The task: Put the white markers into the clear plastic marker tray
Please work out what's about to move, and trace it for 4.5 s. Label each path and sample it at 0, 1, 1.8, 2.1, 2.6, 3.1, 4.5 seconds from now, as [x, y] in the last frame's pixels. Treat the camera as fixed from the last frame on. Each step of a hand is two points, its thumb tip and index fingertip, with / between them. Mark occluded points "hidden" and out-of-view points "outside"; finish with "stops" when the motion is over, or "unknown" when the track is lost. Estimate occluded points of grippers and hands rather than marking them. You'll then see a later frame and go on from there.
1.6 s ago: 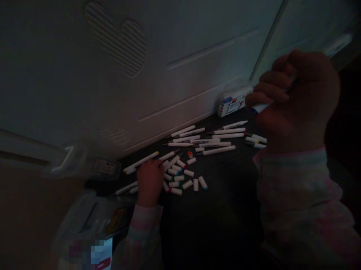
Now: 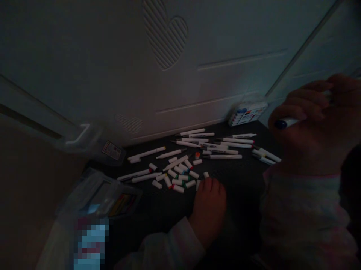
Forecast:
white marker with dark blue end: [310, 110] [319, 100] [308, 101] [310, 102] [318, 102] [286, 117] [302, 116]
white cap with teal end: [206, 175] [206, 175] [220, 166] [219, 165] [223, 162] [233, 155] [210, 173]
left hand: [222, 196]/[221, 189] [235, 205]/[227, 187] [214, 173]/[222, 169] [216, 172]/[219, 174] [222, 181]/[226, 183] [225, 163]/[227, 150] [202, 165]/[204, 166]
right hand: [344, 79]/[336, 94] [320, 77]/[314, 95] [311, 78]/[320, 91] [312, 79]/[323, 90] [319, 77]/[329, 93] [295, 81]/[289, 105] [307, 82]/[306, 111]

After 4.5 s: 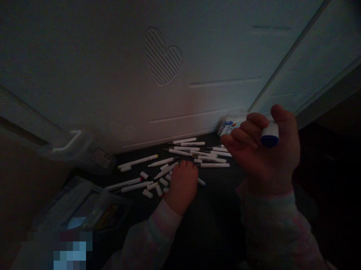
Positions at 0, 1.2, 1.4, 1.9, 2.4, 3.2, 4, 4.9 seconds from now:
white marker with dark blue end: [271, 133] [225, 145] [236, 140] [247, 137] [247, 136] [221, 142] [239, 134] [243, 133]
white cap with purple end: hidden [206, 163] [200, 165] [191, 174] stops
white cap with red end: hidden hidden hidden hidden hidden [198, 165] [183, 169] [181, 174]
left hand: [194, 173]/[195, 174] [203, 166]/[204, 155] [195, 168]/[200, 166] [181, 168]/[185, 167] [180, 170]/[183, 173] [198, 168]/[200, 163] [181, 167]/[183, 169] [171, 172]/[175, 176]
right hand: [273, 108]/[272, 130] [223, 120]/[225, 140] [234, 115]/[235, 136] [248, 112]/[247, 132] [248, 111]/[248, 130] [222, 120]/[221, 137] [239, 113]/[240, 129] [243, 113]/[243, 129]

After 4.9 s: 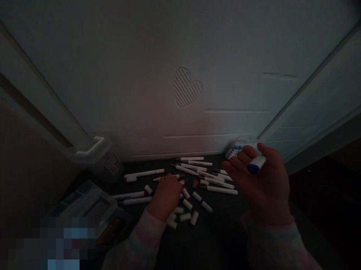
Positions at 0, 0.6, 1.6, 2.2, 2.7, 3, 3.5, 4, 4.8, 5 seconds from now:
white marker with dark blue end: [258, 163] [230, 172] [243, 169] [284, 162] [276, 163] [274, 164] [260, 162] [243, 167] [255, 164] [255, 164]
white cap with teal end: hidden [204, 191] [183, 196] [181, 195] hidden hidden hidden hidden hidden hidden
white cap with green end: hidden hidden [186, 216] [186, 216] [186, 216] [186, 216] [203, 188] [201, 189] hidden hidden
left hand: [177, 189]/[180, 195] [203, 199]/[203, 193] [179, 191]/[183, 195] [173, 189]/[174, 193] [175, 199]/[178, 202] [183, 201]/[184, 207] [204, 193]/[204, 188] [202, 196]/[200, 190] [184, 201]/[186, 205] [190, 201]/[192, 202]
right hand: [258, 144]/[258, 159] [228, 152]/[228, 167] [243, 147]/[242, 163] [281, 144]/[284, 159] [273, 144]/[276, 159] [273, 145]/[275, 158] [259, 144]/[262, 159] [243, 144]/[243, 161] [254, 144]/[251, 161] [257, 144]/[254, 160]

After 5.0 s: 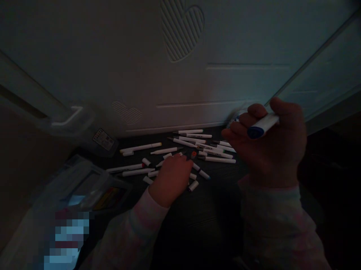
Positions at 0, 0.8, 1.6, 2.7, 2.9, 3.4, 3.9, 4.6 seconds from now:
white marker with dark blue end: [266, 124] [247, 132] [213, 139] [185, 158] [187, 157] [187, 150] [189, 147] [228, 153]
white cap with dark blue end: hidden [213, 159] [185, 149] [143, 120] [146, 122] [164, 130] [182, 136] [245, 137]
left hand: [187, 171]/[189, 171] [215, 165]/[216, 153] [185, 156]/[189, 148] [137, 120]/[144, 117] [144, 122]/[145, 114] [164, 134]/[161, 122] [184, 145]/[183, 131] [191, 152]/[196, 140]
right hand: [272, 98]/[266, 118] [252, 105]/[247, 126] [211, 119]/[210, 138] [175, 155]/[178, 169] [174, 154]/[178, 167] [178, 152]/[177, 160] [187, 146]/[171, 150] [259, 114]/[230, 145]

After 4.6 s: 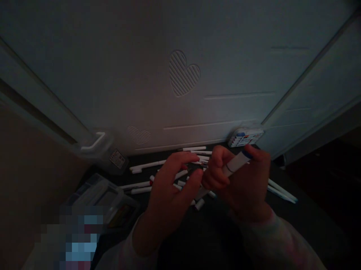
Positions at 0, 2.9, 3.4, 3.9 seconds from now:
white marker with dark blue end: [226, 173] outside outside outside
clear plastic marker tray: [103, 204] [212, 261] [216, 267] outside
white cap with dark blue end: [238, 160] hidden [226, 246] [213, 254]
left hand: [196, 172]/[199, 161] outside/[194, 246] unknown
right hand: [247, 142]/[226, 167] [221, 263]/[211, 257] outside/[220, 250] outside/[211, 251]

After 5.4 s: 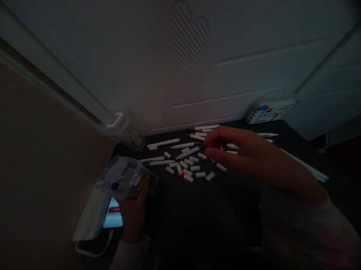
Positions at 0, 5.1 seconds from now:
uncapped white marker: [207, 127] [216, 124]
right hand: [206, 153]/[206, 152] [228, 127]/[223, 125]

